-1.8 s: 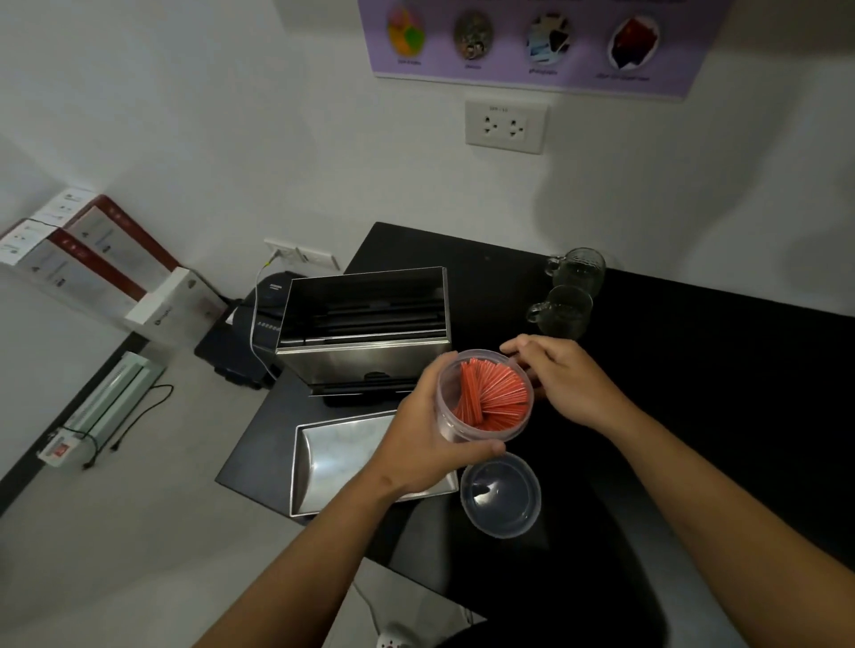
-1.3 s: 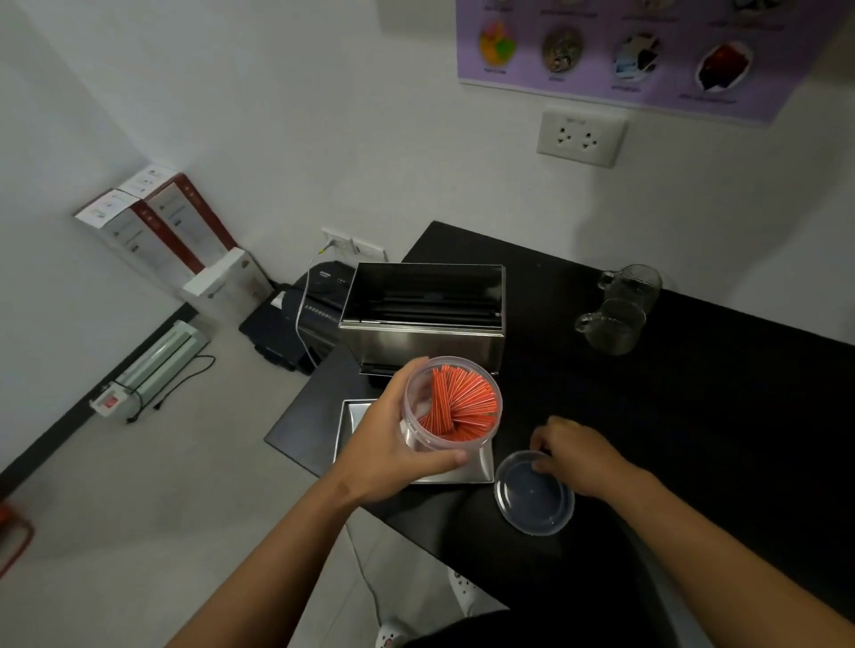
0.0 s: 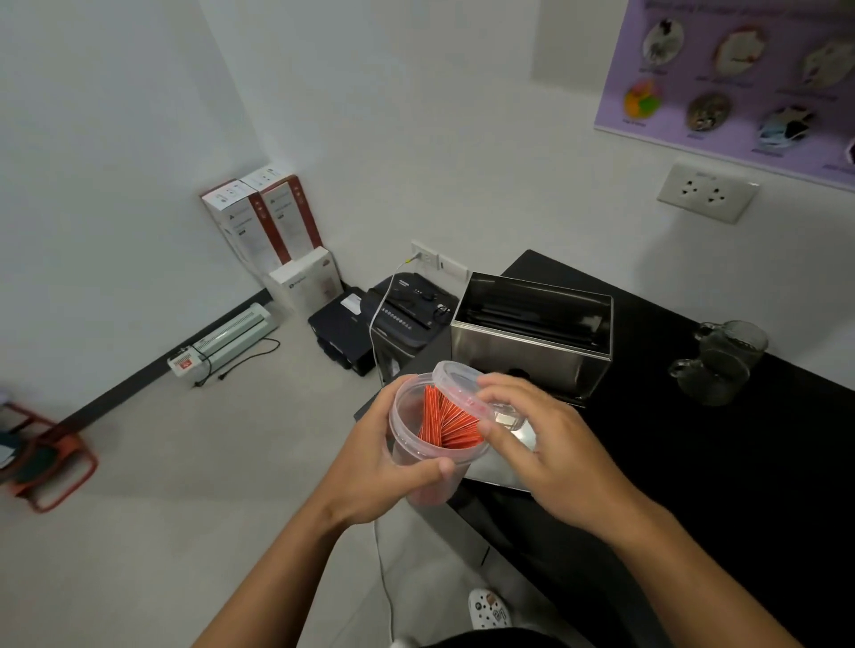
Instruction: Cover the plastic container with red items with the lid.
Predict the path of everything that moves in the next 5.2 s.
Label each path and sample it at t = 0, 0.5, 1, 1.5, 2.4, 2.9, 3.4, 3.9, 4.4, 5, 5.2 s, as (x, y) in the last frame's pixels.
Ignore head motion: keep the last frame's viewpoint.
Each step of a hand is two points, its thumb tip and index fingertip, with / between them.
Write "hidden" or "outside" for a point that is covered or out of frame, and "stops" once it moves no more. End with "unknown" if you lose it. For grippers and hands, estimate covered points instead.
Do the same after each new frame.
clear plastic container with red sticks: (434, 438) (409, 433) (410, 431) (428, 399) (430, 342) (408, 332) (424, 314) (410, 302) (420, 332) (441, 347) (450, 340)
round clear plastic lid: (473, 393) (432, 384) (414, 378) (411, 337) (379, 302) (362, 287) (373, 278) (342, 284) (376, 308) (402, 331) (410, 329)
left hand: (458, 458)/(436, 372) (426, 419)/(403, 358) (401, 372)/(404, 333) (395, 358)/(388, 323) (411, 313)/(399, 261) (388, 290)/(395, 265) (404, 295)/(386, 235) (375, 283)/(368, 227) (414, 326)/(398, 255) (435, 351)/(431, 273) (413, 305)/(407, 243)
right hand: (482, 420)/(471, 396) (441, 441)/(440, 386) (432, 412)/(427, 371) (410, 426)/(434, 354) (433, 360)/(457, 299) (400, 363)/(428, 292) (446, 306)/(452, 273) (435, 310)/(454, 254) (451, 309)/(431, 312) (462, 302)/(425, 350) (477, 298)/(427, 355)

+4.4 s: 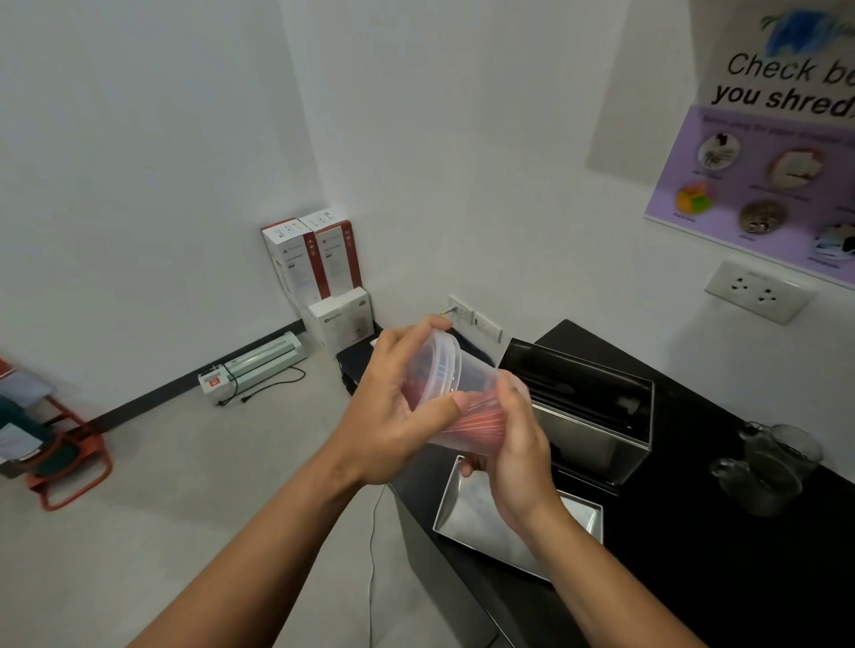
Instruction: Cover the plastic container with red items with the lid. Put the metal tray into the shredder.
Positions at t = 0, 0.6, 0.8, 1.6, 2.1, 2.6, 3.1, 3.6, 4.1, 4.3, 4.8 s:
clear plastic container with red sticks: (465, 398) (484, 416) (493, 411) (506, 458) (622, 503) (710, 564) stops
round clear plastic lid: (433, 374) (455, 400) (463, 400) (514, 452) (635, 499) (727, 558) stops
shiny metal tray cover: (505, 521) (505, 521) (505, 521) (505, 521) (505, 521) (505, 521) (505, 521) (522, 524) (512, 524) (502, 517) (493, 479)
left hand: (463, 394)/(455, 323) (483, 423)/(485, 345) (468, 376)/(464, 313) (481, 429)/(493, 439) (592, 483)/(592, 471) (677, 544)/(671, 523) (617, 519)/(615, 499) (482, 489)/(474, 463) (475, 522)/(454, 476) (452, 505)/(441, 461) (448, 461)/(438, 390)
right hand: (497, 379)/(474, 377) (509, 374)/(463, 413) (523, 372)/(467, 421) (543, 435)/(530, 430) (653, 477)/(640, 472) (742, 539)/(732, 535) (723, 490)/(721, 467) (580, 512)/(593, 484) (569, 527)/(583, 505) (583, 523)/(582, 494) (562, 528)/(545, 514)

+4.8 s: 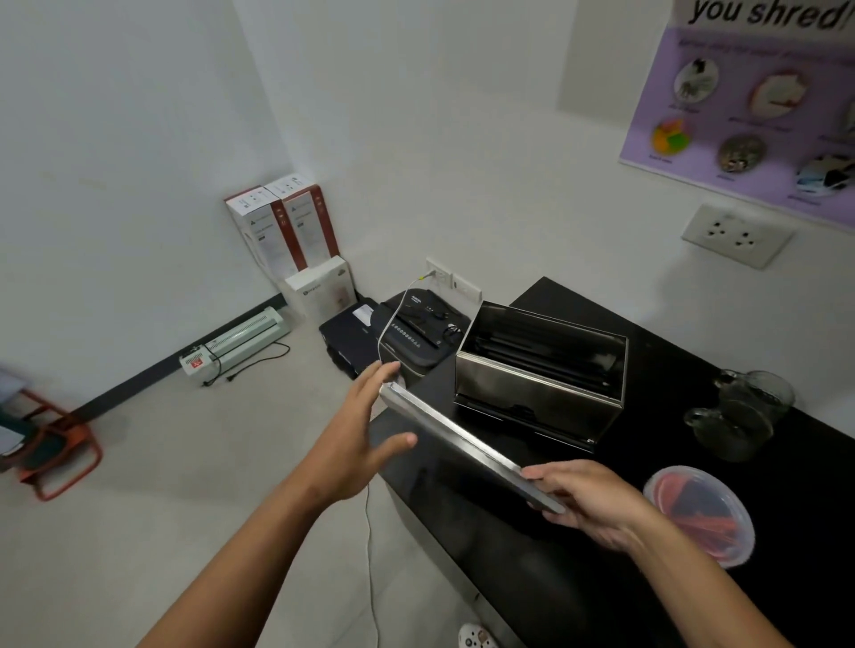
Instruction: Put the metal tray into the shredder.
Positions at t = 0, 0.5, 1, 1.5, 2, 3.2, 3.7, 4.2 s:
shiny metal tray cover: (468, 448) (498, 347) (529, 321) (544, 329) (552, 336) (545, 345) stops
left hand: (415, 436)/(401, 363) (439, 317)/(430, 292) (473, 297)/(460, 300) (492, 307)/(477, 317) (501, 317)/(482, 323) (563, 380)/(564, 338) (563, 388)/(564, 341) (556, 397)/(575, 361)
right hand: (536, 492)/(519, 480) (577, 397)/(563, 380) (604, 329)/(602, 322) (614, 333)/(609, 357) (624, 344)/(619, 361) (623, 373)/(618, 342) (614, 411)/(604, 360) (615, 414)/(607, 359)

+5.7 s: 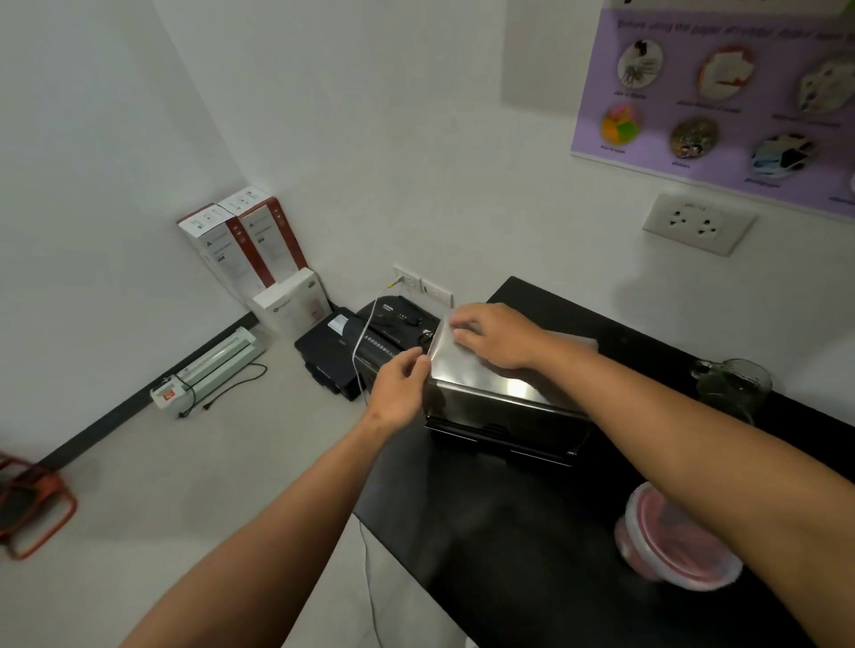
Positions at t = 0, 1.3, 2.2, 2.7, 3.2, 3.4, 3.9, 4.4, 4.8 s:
shiny metal tray cover: (510, 363) (510, 361) (510, 360) (515, 352) (532, 316) (541, 302) (556, 279) (560, 266) (559, 266)
stainless steel box (shredder): (508, 412) (501, 412) (501, 413) (505, 404) (518, 369) (526, 351) (539, 326) (541, 312) (541, 310)
left hand: (428, 357)/(446, 344) (446, 380)/(445, 355) (450, 367)/(438, 350) (456, 356)/(447, 338) (477, 314)/(474, 302) (486, 299)/(484, 288) (503, 273)/(503, 269) (509, 259)/(509, 257) (509, 260)/(506, 263)
right hand: (457, 332)/(460, 340) (551, 406)/(603, 347) (542, 380)/(574, 363) (543, 382)/(575, 361) (555, 339)/(591, 337) (561, 324)/(594, 328) (574, 299)/(608, 309) (578, 283)/(615, 298) (579, 282)/(610, 300)

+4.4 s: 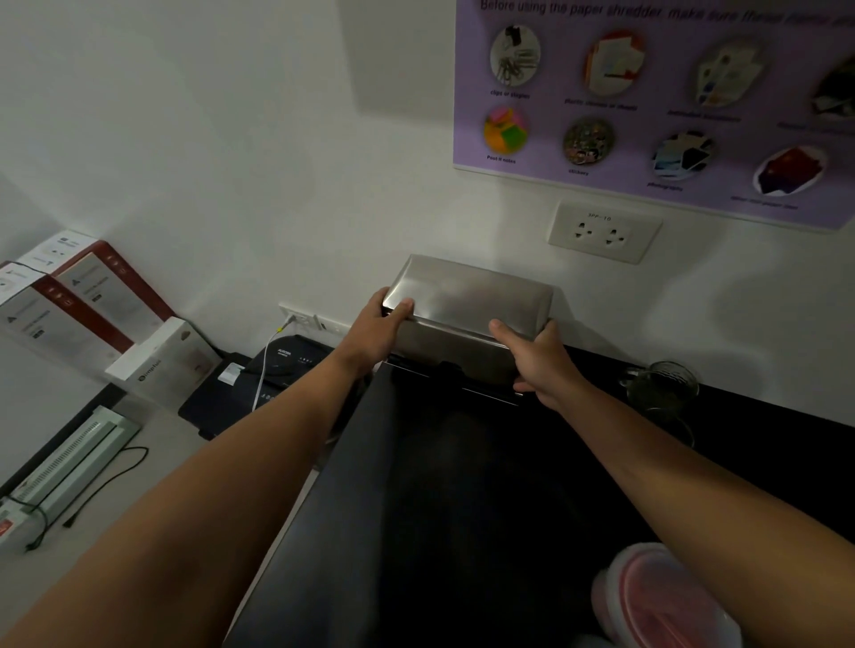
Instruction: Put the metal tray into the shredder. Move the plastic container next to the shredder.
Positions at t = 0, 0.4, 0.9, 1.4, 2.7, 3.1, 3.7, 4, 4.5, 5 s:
clear plastic container with red sticks: (659, 601) (659, 601) (659, 601) (659, 601) (619, 553) (585, 469) (582, 390) (582, 368) (583, 357) (582, 356)
round clear plastic lid: (671, 600) (671, 600) (671, 600) (671, 600) (628, 551) (589, 463) (588, 378) (588, 356) (589, 343) (588, 342)
left hand: (408, 300)/(409, 295) (409, 301)/(406, 302) (412, 364)/(405, 345) (534, 526)/(534, 491) (627, 606)/(604, 516) (585, 503)/(556, 435) (568, 398)/(584, 374) (582, 383)/(580, 352) (585, 372)/(577, 338) (583, 367)/(578, 335)
right hand: (493, 318)/(533, 321) (494, 316)/(528, 323) (563, 418)/(558, 364) (666, 566)/(632, 486) (658, 623)/(657, 500) (608, 512)/(615, 425) (610, 414)/(600, 353) (597, 391)/(603, 343) (596, 376)/(600, 330) (593, 376)/(598, 327)

